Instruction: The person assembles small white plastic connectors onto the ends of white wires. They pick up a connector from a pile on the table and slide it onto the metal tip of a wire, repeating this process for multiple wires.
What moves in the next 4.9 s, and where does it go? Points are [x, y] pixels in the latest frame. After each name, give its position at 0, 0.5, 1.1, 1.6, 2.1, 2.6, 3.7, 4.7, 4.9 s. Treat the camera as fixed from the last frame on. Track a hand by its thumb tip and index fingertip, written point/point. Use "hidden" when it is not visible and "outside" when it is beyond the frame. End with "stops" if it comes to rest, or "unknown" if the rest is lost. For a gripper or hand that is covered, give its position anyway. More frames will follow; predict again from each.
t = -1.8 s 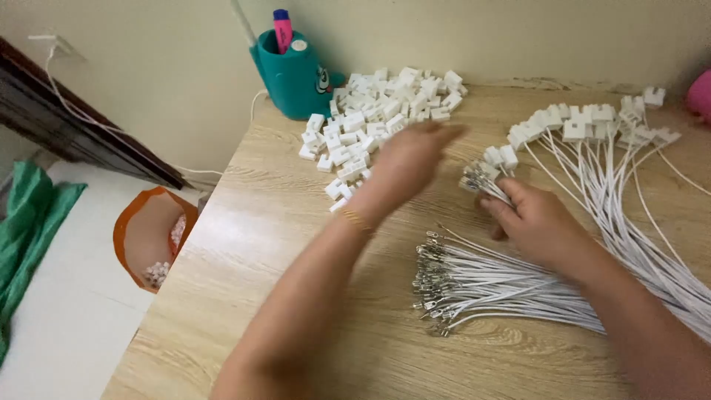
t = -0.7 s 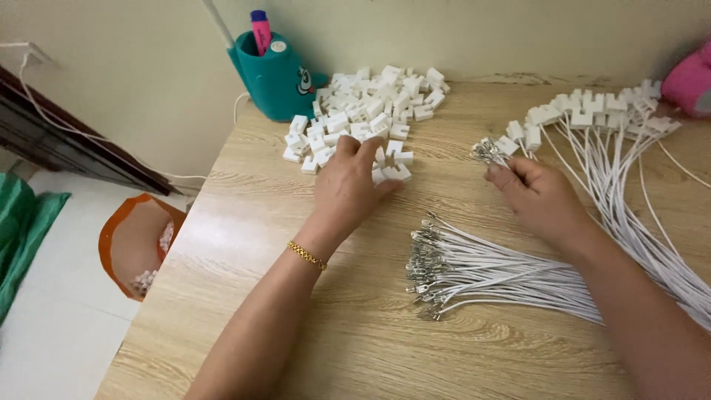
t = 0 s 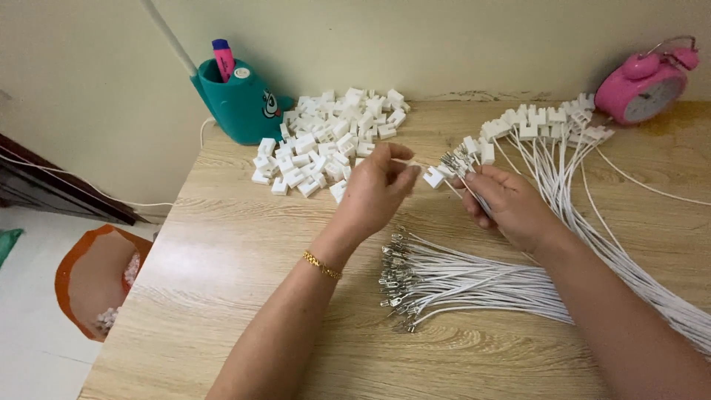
bunch of white wires with metal tips: [463, 172] [455, 175] [473, 160] [477, 159] [482, 163] [480, 167] [469, 176] [466, 175] [471, 171]
small white plastic connector: [398, 163] hidden hidden [426, 175] [429, 180] [428, 182] [435, 195] [434, 192] [437, 190]
left hand: [415, 173]/[410, 158] [439, 179]/[438, 184] [434, 177]/[433, 181] [423, 181]/[424, 160] [425, 185]/[431, 168] [426, 184]/[431, 169] [434, 198]/[438, 180] stops
right hand: [469, 175]/[462, 188] [457, 183]/[452, 195] [470, 171]/[466, 186] [472, 175]/[471, 181] [465, 179]/[470, 183] [465, 184]/[471, 187] [458, 193]/[463, 199] [454, 195]/[458, 196] [458, 190]/[468, 196]

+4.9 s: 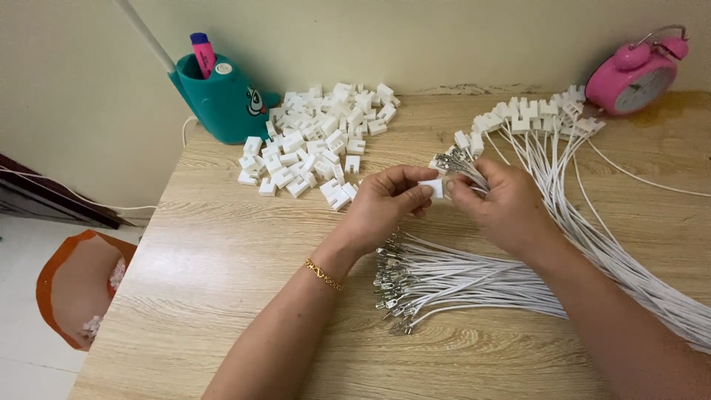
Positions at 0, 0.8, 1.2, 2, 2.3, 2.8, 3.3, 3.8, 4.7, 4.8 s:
small white plastic connector: hidden hidden hidden [364, 193] [388, 172] [395, 175] [402, 177] [409, 180] [421, 179] [421, 179]
left hand: [429, 191]/[433, 174] [427, 191]/[432, 178] [411, 183]/[416, 150] [358, 205]/[367, 190] [395, 185]/[400, 163] [419, 173]/[431, 181] [418, 173]/[424, 188] [416, 188]/[426, 164] [414, 178]/[423, 165] [414, 178]/[423, 166]
right hand: [453, 188]/[463, 193] [450, 192]/[451, 191] [466, 172]/[466, 172] [456, 185]/[458, 188] [452, 183]/[456, 185] [449, 186]/[458, 190] [443, 187]/[451, 189] [460, 181]/[467, 191] [455, 178]/[465, 189] [452, 177]/[461, 189]

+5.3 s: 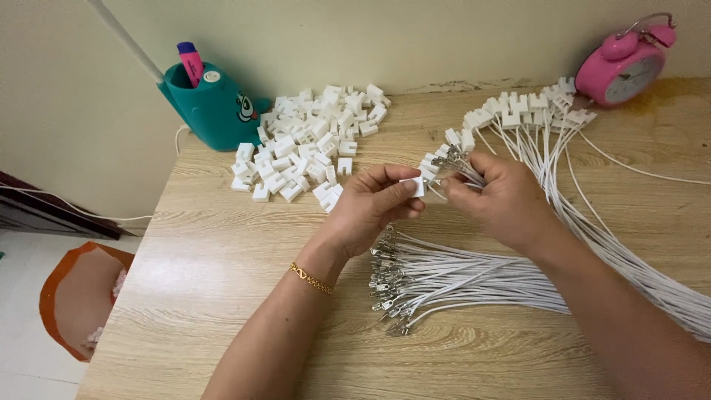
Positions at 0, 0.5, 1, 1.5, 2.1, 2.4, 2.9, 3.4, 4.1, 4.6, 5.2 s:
bunch of white wires with metal tips: [462, 167] [463, 167] [457, 176] [470, 144] [460, 155] [449, 164] [441, 173] [449, 169] [465, 155] [469, 161] [466, 167]
small white plastic connector: hidden hidden hidden hidden [342, 196] [372, 165] hidden hidden [408, 177] [402, 168] [414, 171]
left hand: [412, 186]/[417, 174] [414, 182]/[418, 171] [417, 188]/[420, 179] [373, 163]/[374, 142] [335, 198]/[347, 190] [375, 181]/[374, 164] [406, 171]/[415, 172] [406, 172]/[412, 181] [405, 183]/[410, 159] [399, 168]/[396, 162] [408, 167]/[413, 158]
right hand: [443, 183]/[456, 191] [443, 175]/[456, 189] [440, 188]/[455, 198] [454, 153]/[470, 172] [453, 168]/[450, 184] [440, 172]/[452, 196] [430, 179]/[442, 211] [430, 184]/[435, 184] [447, 167]/[453, 173] [449, 172]/[457, 177] [448, 171]/[464, 175]

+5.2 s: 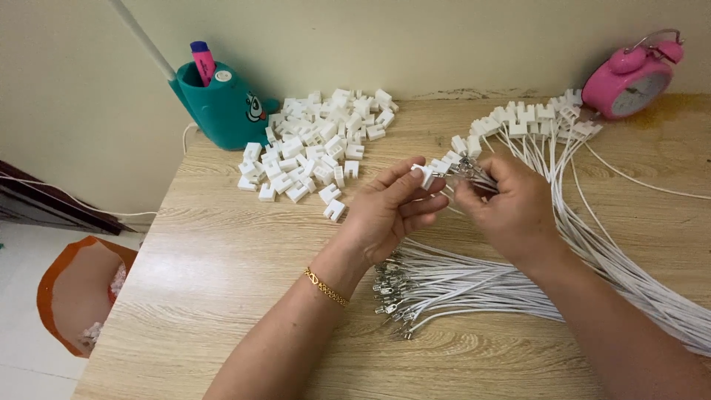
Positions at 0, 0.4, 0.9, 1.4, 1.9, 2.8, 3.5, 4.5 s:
bunch of white wires with metal tips: [475, 173] [465, 188] [458, 188] [460, 179] [459, 176] [470, 151] [468, 162] [505, 132]
small white plastic connector: [334, 210] [334, 210] [334, 210] [334, 210] [334, 210] [330, 202] [344, 199] [427, 171]
left hand: [418, 172]/[423, 163] [428, 179]/[427, 177] [426, 181]/[424, 177] [426, 179]/[425, 172] [423, 178]/[422, 166] [337, 220]/[335, 197] [340, 216]/[343, 196] [433, 184]/[434, 162]
right hand: [458, 177]/[473, 182] [450, 187]/[463, 191] [449, 197]/[451, 191] [452, 194]/[450, 191] [454, 183]/[453, 182] [472, 169]/[464, 166] [461, 196]/[487, 177] [503, 144]/[500, 153]

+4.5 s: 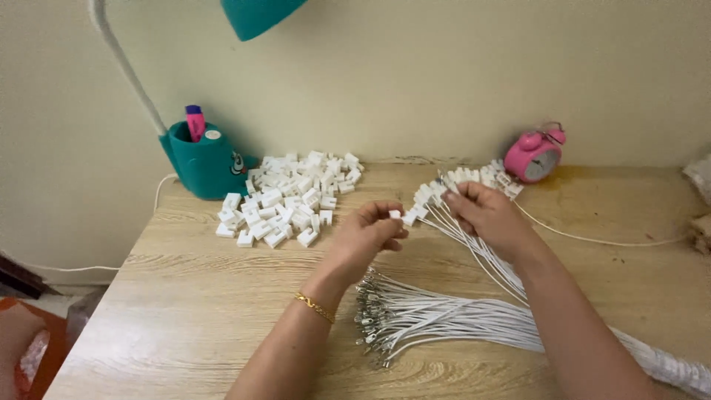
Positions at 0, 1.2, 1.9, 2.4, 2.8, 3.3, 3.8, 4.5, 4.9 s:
bunch of white wires with metal tips: [451, 187] [425, 219] [422, 224] [432, 210] [437, 211] [441, 212] [437, 217] [430, 223] [432, 221]
small white plastic connector: [396, 214] hidden hidden [395, 218] [397, 216] [400, 224] [398, 226] [404, 232] [404, 232]
left hand: [400, 225]/[400, 209] [397, 223]/[399, 227] [401, 222]/[405, 221] [391, 219]/[397, 195] [396, 227]/[400, 200] [408, 237]/[405, 211] [408, 239]/[405, 211] [412, 249]/[410, 222] [414, 245]/[412, 220]
right hand: [451, 196]/[449, 203] [420, 227]/[421, 234] [419, 237]/[417, 236] [428, 220]/[430, 225] [428, 217]/[430, 220] [429, 221]/[431, 223] [425, 230]/[429, 230] stops

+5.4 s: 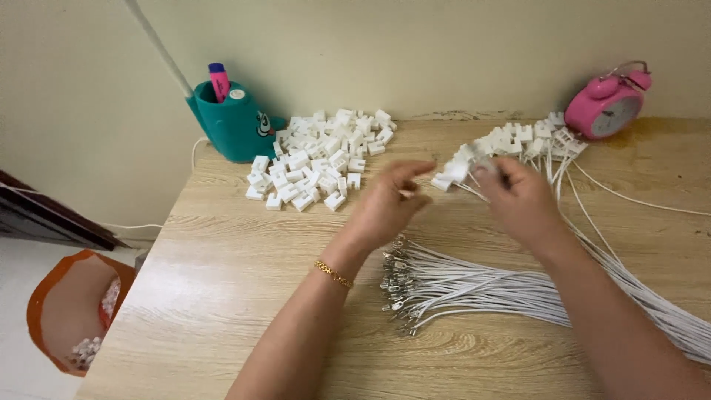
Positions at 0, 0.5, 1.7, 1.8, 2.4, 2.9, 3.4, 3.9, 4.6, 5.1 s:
bunch of white wires with metal tips: [489, 166] [495, 153] [461, 179] [467, 176] [468, 185] [488, 172] [484, 178] [477, 184] stops
small white plastic connector: [353, 180] hidden hidden hidden hidden [434, 181] [434, 184] [435, 186] [442, 187] [447, 189]
left hand: [429, 204]/[436, 167] [359, 190]/[357, 188] [434, 179]/[438, 180] [434, 177]/[435, 182] [430, 181]/[436, 187] [433, 185]/[433, 166] [440, 192]/[436, 164] [453, 201]/[446, 171] [439, 189]/[440, 170] [446, 193]/[446, 173]
right hand: [478, 176]/[478, 179] [496, 160]/[484, 160] [465, 181]/[456, 199] [469, 178]/[459, 196] [460, 194]/[459, 199] [472, 183]/[477, 186] [469, 191]/[474, 193] [463, 196]/[471, 198] [467, 190]/[468, 195] [464, 187]/[462, 193]

